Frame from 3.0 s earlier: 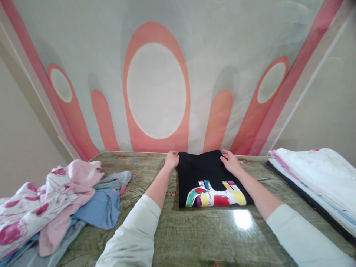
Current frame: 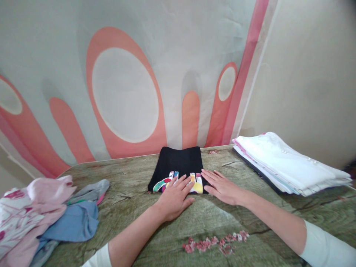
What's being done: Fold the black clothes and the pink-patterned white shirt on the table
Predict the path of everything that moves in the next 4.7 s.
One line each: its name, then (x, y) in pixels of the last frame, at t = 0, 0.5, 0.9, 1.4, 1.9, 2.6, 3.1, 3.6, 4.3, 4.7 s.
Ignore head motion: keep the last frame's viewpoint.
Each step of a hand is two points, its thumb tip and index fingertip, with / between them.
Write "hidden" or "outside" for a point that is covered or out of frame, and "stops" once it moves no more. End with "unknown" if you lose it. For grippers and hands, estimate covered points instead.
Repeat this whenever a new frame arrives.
black T-shirt with colorful print: (179, 168) (178, 167) (170, 171) (170, 170) (179, 171) (179, 173) stops
left hand: (194, 200)/(196, 184) (168, 186)/(179, 177) (139, 185)/(154, 171) (168, 200)/(171, 182) (159, 198)/(163, 184) (154, 197)/(164, 185) (157, 197)/(166, 184) (152, 198)/(166, 184) (165, 203)/(167, 185) (159, 199)/(164, 183)
right hand: (206, 190)/(200, 175) (208, 180)/(203, 172) (207, 165)/(204, 161) (192, 163)/(193, 159) (203, 168)/(205, 168) (205, 170)/(206, 164) (211, 183)/(201, 177) (214, 182)/(199, 178) (211, 179)/(201, 177) (203, 194)/(203, 190)

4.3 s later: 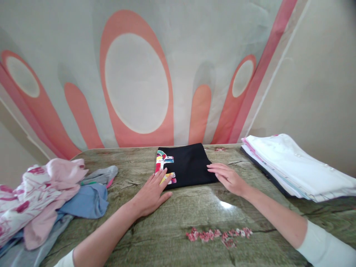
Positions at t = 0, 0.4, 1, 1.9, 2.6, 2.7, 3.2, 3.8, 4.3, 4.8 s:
black T-shirt with colorful print: (185, 166) (187, 168) (186, 190) (185, 180) (184, 181) (183, 181) (185, 180) (183, 180) (186, 181) (187, 185)
left hand: (170, 193)/(173, 176) (164, 188)/(169, 174) (169, 185)/(169, 173) (154, 180)/(162, 169) (193, 226)/(195, 196) (192, 225)/(194, 196) (192, 227)/(199, 204) (185, 210)/(190, 190) unknown
right hand: (217, 174)/(207, 172) (209, 188)/(208, 184) (206, 192)/(196, 180) (202, 208)/(190, 200) (224, 172)/(218, 166) (225, 171)/(218, 167) (227, 173)/(220, 169) (215, 186)/(208, 170) (191, 175)/(189, 161) (194, 166)/(193, 156)

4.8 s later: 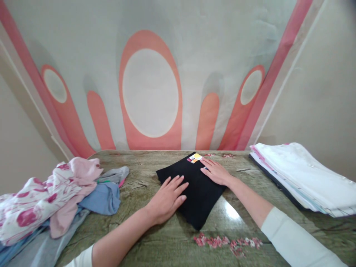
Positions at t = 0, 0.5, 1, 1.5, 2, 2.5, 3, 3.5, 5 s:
left hand: (185, 198)/(189, 184) (170, 184)/(171, 173) (168, 181)/(170, 174) (182, 197)/(188, 185) (200, 234)/(208, 208) (203, 246)/(213, 221) (203, 241)/(213, 220) (205, 246)/(216, 222) (199, 227)/(205, 204)
right hand: (202, 170)/(200, 161) (210, 164)/(211, 157) (196, 177)/(194, 166) (201, 170)/(197, 161) (196, 182)/(192, 171) (217, 183)/(216, 169) (240, 178)/(232, 171) (232, 177)/(228, 172) (201, 180)/(199, 169)

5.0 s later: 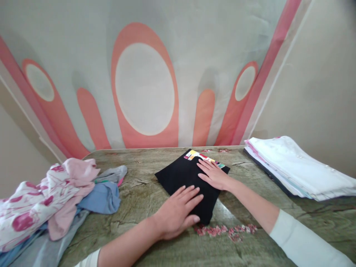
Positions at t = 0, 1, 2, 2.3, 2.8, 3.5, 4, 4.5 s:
black T-shirt with colorful print: (192, 183) (195, 183) (193, 177) (194, 173) (193, 176) (192, 176) (195, 182) (197, 193)
left hand: (199, 219)/(204, 197) (166, 175)/(166, 170) (211, 223)/(217, 212) (187, 212)/(197, 206) (180, 191)/(183, 180) (191, 209)/(194, 190) (157, 170)/(157, 163) (182, 178)/(184, 171)
right hand: (199, 175)/(196, 165) (221, 162)/(219, 162) (221, 166)/(217, 163) (225, 174)/(225, 175) (212, 184)/(217, 187) (213, 164)/(211, 160) (228, 184)/(224, 180) (227, 170)/(225, 168)

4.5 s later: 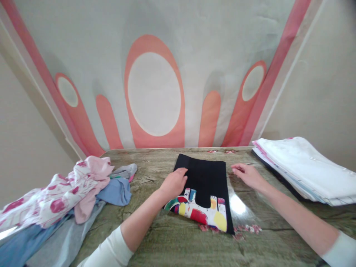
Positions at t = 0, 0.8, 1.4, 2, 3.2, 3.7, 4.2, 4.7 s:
black T-shirt with colorful print: (201, 191) (200, 190) (199, 193) (200, 191) (201, 189) (199, 190) (200, 192) (202, 181)
left hand: (187, 177)/(189, 169) (176, 162)/(177, 159) (183, 155)/(180, 157) (180, 156)/(179, 155) (196, 171)/(195, 162) (185, 166)/(182, 156) (185, 159)/(183, 158) (189, 150)/(188, 147)
right hand: (233, 170)/(230, 168) (222, 162)/(221, 158) (220, 161)/(220, 157) (222, 163)/(220, 159) (217, 161)/(215, 152) (216, 164)/(216, 160) (214, 165)/(216, 161) (218, 156)/(219, 152)

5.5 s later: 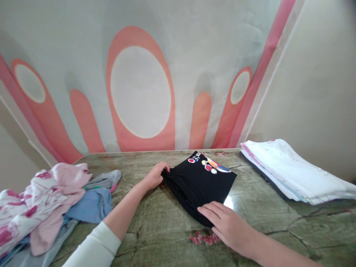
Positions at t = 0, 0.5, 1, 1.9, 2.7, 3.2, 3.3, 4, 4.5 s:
black T-shirt with colorful print: (199, 185) (192, 188) (194, 184) (199, 176) (199, 175) (197, 180) (196, 182) stops
left hand: (160, 180)/(170, 175) (157, 172)/(164, 170) (207, 213)/(208, 196) (174, 178)/(175, 171) (190, 210)/(190, 194) (169, 205)/(175, 201) (166, 205)/(171, 202) (231, 216)/(226, 194) (229, 215)/(225, 194)
right hand: (214, 223)/(197, 213) (195, 201)/(185, 189) (194, 165)/(193, 161) (222, 177)/(228, 181) (228, 175)/(229, 174) (224, 199)/(227, 194) (224, 204)/(226, 200) (211, 155)/(210, 156) (210, 158)/(210, 154)

